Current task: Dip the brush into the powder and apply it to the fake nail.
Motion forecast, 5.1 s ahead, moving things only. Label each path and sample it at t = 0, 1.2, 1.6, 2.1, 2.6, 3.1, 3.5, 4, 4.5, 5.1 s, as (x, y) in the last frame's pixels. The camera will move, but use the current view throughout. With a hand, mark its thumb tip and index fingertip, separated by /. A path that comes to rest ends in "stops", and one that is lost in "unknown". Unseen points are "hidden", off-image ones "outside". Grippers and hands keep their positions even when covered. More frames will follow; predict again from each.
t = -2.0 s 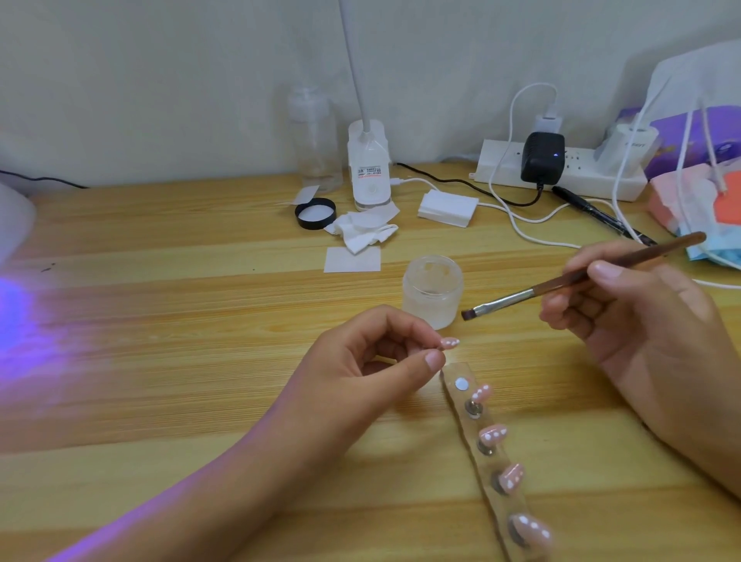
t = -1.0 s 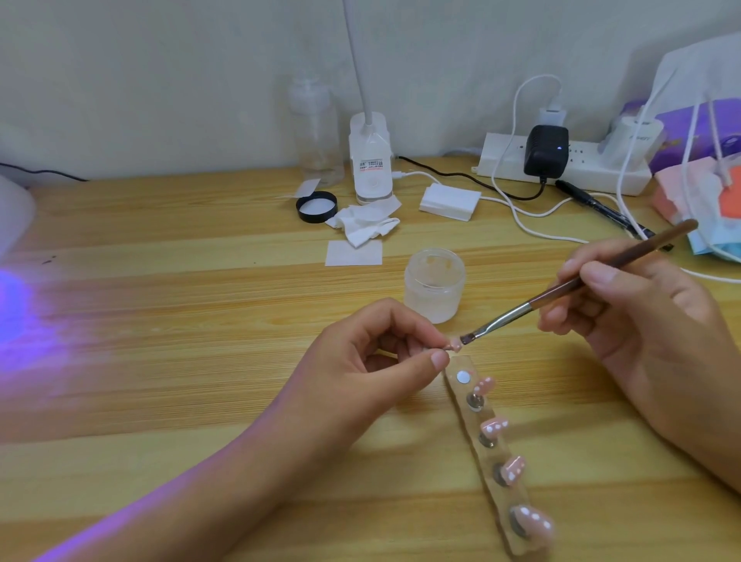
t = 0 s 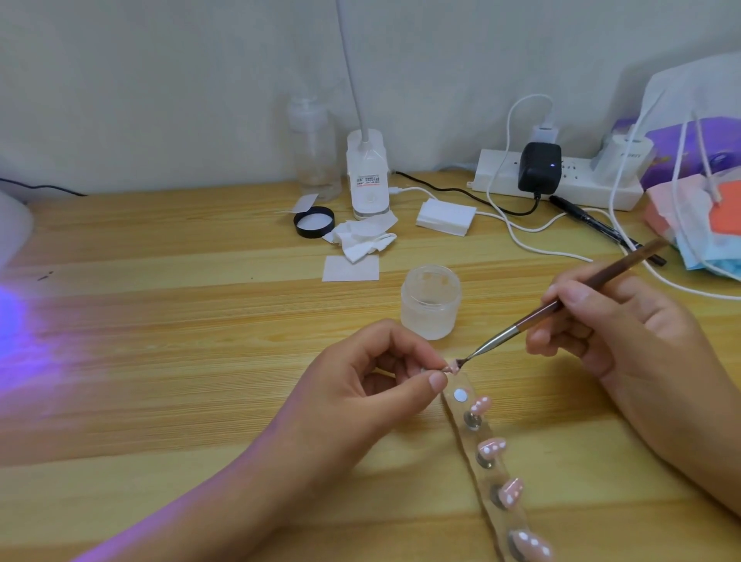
brown-handled nail brush: (560, 302) (562, 307) (572, 303) (571, 290) (575, 288) (586, 279) (581, 280) (601, 274) (596, 279) (585, 304)
small frosted jar: (430, 301) (430, 301) (430, 301) (430, 301) (430, 301) (430, 301) (430, 301) (430, 301) (430, 301) (455, 310)
pink dotted fake nail on metal stand: (452, 367) (449, 366) (450, 361) (455, 362) (474, 379) (468, 379) stops
pink dotted fake nail on metal stand: (478, 408) (478, 408) (478, 408) (478, 408) (478, 408) (478, 408) (487, 413) (419, 333) (395, 304) (418, 326)
left hand: (447, 381)/(450, 379) (447, 380)/(445, 375) (446, 382)/(443, 373) (452, 385)/(454, 373) (474, 392)/(474, 381) (459, 419)/(473, 405) (489, 418)/(489, 415) (430, 362)/(418, 358) (412, 328)/(414, 331) (431, 354)/(432, 355)
right hand: (581, 295)/(552, 295) (567, 298)/(552, 296) (589, 296)/(568, 293) (574, 282)/(564, 284) (587, 278)/(566, 282) (589, 279)/(559, 269) (577, 281)/(557, 277) (579, 285)/(559, 266) (581, 284)/(549, 268) (554, 312)/(529, 309)

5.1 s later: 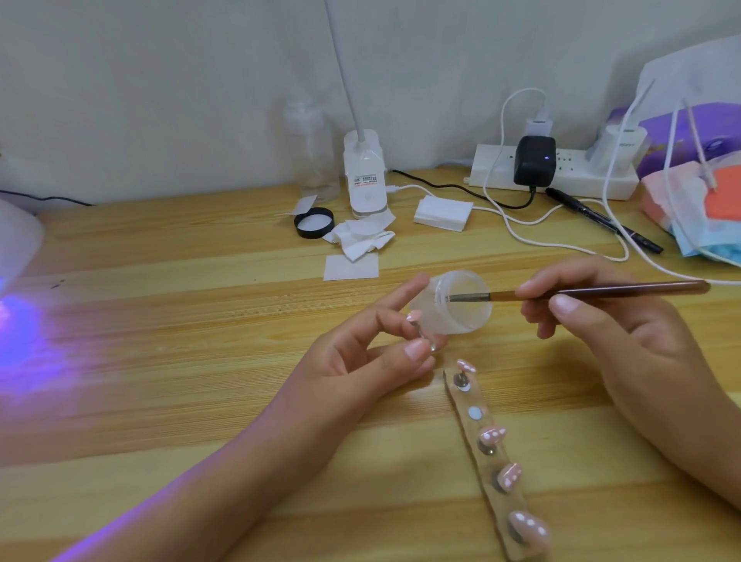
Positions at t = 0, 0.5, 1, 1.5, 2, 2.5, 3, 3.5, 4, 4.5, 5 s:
brown-handled nail brush: (577, 293) (572, 287) (605, 272) (575, 274) (561, 291) (562, 294) (563, 294) (563, 293) (561, 289) (571, 301) (577, 293)
small frosted jar: (452, 304) (445, 300) (434, 301) stops
pink dotted fake nail on metal stand: (415, 320) (415, 325) (413, 324) (433, 351) (447, 362) (447, 355) (430, 345) (435, 353) (436, 349) (440, 348) (444, 353)
left hand: (427, 346)/(428, 347) (428, 349)/(433, 354) (423, 356)/(420, 350) (442, 384)/(432, 376) (441, 381)/(443, 379) (446, 381)/(441, 376) (447, 376)/(437, 366) (446, 380)/(441, 374) (440, 374)/(436, 371) stops
right hand: (547, 302)/(522, 300) (558, 291)/(531, 292) (604, 273)/(576, 274) (582, 256)/(566, 273) (565, 268)/(552, 284) (578, 278)/(551, 284) (576, 276)/(548, 278) (582, 272)/(549, 275) (575, 271)/(538, 267) (568, 285)/(550, 288) (587, 287)/(563, 286)

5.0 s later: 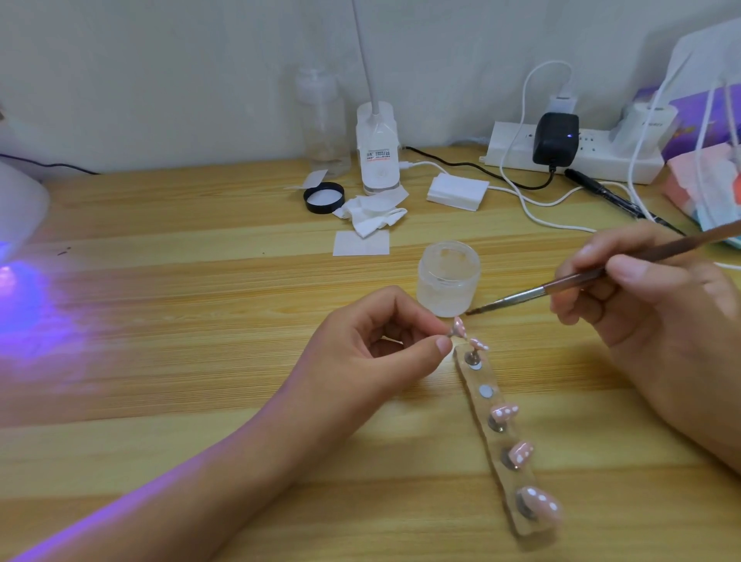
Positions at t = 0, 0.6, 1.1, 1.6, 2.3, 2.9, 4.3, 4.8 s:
brown-handled nail brush: (602, 270) (602, 282) (602, 285) (603, 271) (591, 291) (599, 266) (630, 241) (612, 269)
pink dotted fake nail on metal stand: (459, 328) (459, 330) (459, 333) (460, 332) (450, 313) (499, 380) stops
pink dotted fake nail on metal stand: (504, 414) (504, 414) (504, 414) (504, 414) (504, 414) (504, 414) (416, 266) (409, 269)
left hand: (453, 346)/(450, 346) (452, 348)/(448, 350) (452, 347)/(450, 349) (458, 350)/(450, 349) (450, 339)/(454, 327) (500, 393)/(493, 385) (418, 294)/(420, 290) (401, 283)/(414, 298)
right hand: (612, 265)/(589, 261) (607, 279)/(585, 282) (599, 279)/(573, 287) (612, 260)/(591, 268) (580, 279)/(575, 295) (597, 255)/(590, 268) (620, 251)/(610, 233) (599, 270)/(566, 263)

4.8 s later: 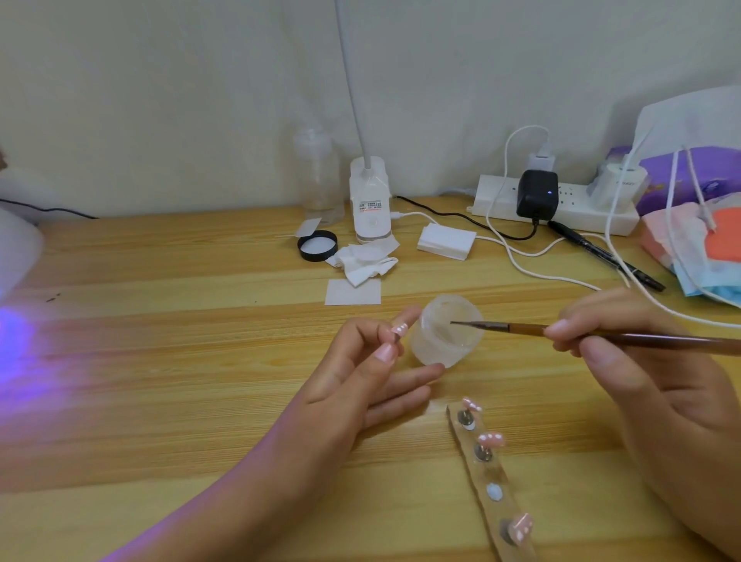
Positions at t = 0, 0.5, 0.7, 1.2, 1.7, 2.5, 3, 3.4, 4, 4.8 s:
brown-handled nail brush: (595, 336) (575, 355) (599, 346) (616, 333) (617, 319) (615, 303) (578, 319) (577, 325) (575, 343) (572, 335)
small frosted jar: (447, 331) (463, 346) (455, 340) (451, 335) (444, 337) stops
pink dotted fake nail on metal stand: (398, 331) (417, 348) (410, 340) (404, 333) (404, 334) (427, 363) (440, 379) (436, 374) (440, 380) (441, 378)
left hand: (391, 344)/(404, 361) (414, 359)/(421, 367) (405, 352)/(413, 363) (396, 346)/(408, 362) (400, 346)/(404, 359) (425, 387)/(438, 377) (435, 398)/(442, 387) (437, 396)/(447, 388) (434, 397)/(444, 391) (435, 390)/(452, 393)
right hand: (583, 334)/(551, 329) (551, 356)/(519, 368) (579, 349)/(545, 357) (620, 340)/(599, 344) (627, 320)/(607, 322) (626, 280)/(598, 295) (585, 319)/(576, 317) (579, 316)/(568, 311) (573, 350)/(565, 345) (586, 334)/(563, 333)

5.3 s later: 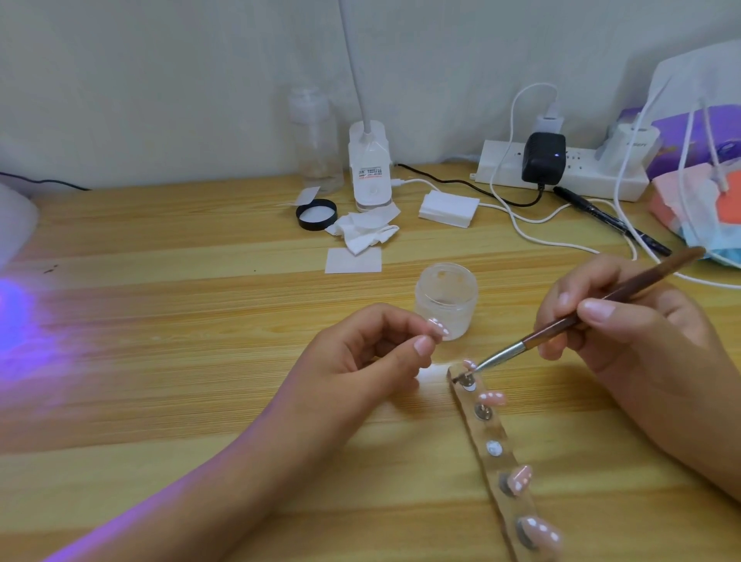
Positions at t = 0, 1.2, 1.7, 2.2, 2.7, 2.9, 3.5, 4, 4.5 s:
brown-handled nail brush: (578, 316) (582, 283) (582, 303) (588, 300) (583, 298) stops
pink dotted fake nail on metal stand: (438, 328) (452, 342) (444, 351) (448, 354) (448, 359) (446, 357) (447, 352) (446, 341) (439, 341)
left hand: (432, 347)/(446, 347) (445, 361)/(449, 353) (442, 363)/(444, 363) (439, 366)/(444, 366) (442, 367)/(445, 367) (441, 365)/(446, 367) (441, 363)/(445, 360) (439, 356)/(444, 351) (438, 356)/(442, 352)
right hand: (587, 313)/(572, 316) (590, 277)/(577, 287) (588, 303)/(563, 301) (598, 299)/(579, 300) (586, 298)/(573, 300) (581, 302)/(555, 301) (585, 300)/(563, 299) (591, 298)/(580, 296) (591, 297)/(566, 296)

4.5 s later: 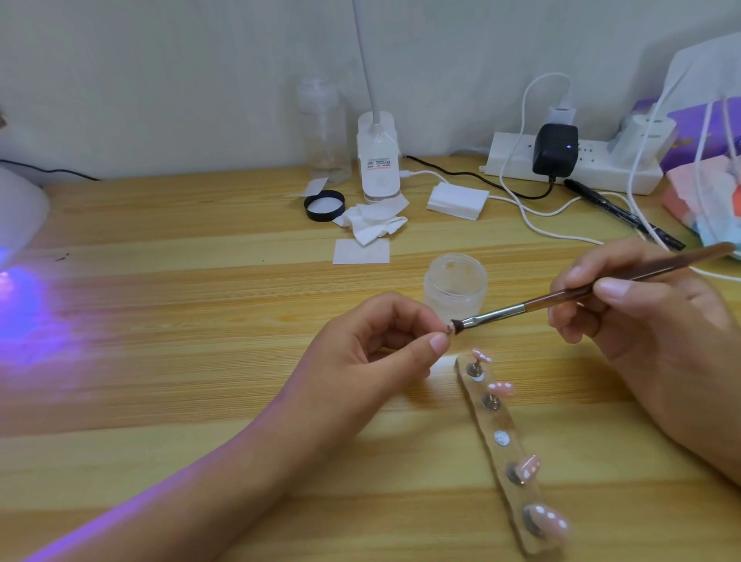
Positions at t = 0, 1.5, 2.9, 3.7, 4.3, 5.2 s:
brown-handled nail brush: (592, 289) (597, 273) (607, 276) (615, 269) stops
pink dotted fake nail on metal stand: (449, 329) (518, 427) stops
pink dotted fake nail on metal stand: (527, 469) (527, 469) (408, 283) (408, 283) (408, 286) (427, 301)
left hand: (447, 345)/(451, 341) (490, 434)/(483, 444) (411, 304)/(425, 313) (412, 300)/(424, 317) (410, 308)/(422, 317) (436, 329)/(445, 322)
right hand: (603, 288)/(578, 286) (588, 274)/(573, 274) (620, 273)/(597, 267) (641, 266)/(620, 272) (652, 268)/(633, 257) (627, 253)/(617, 262)

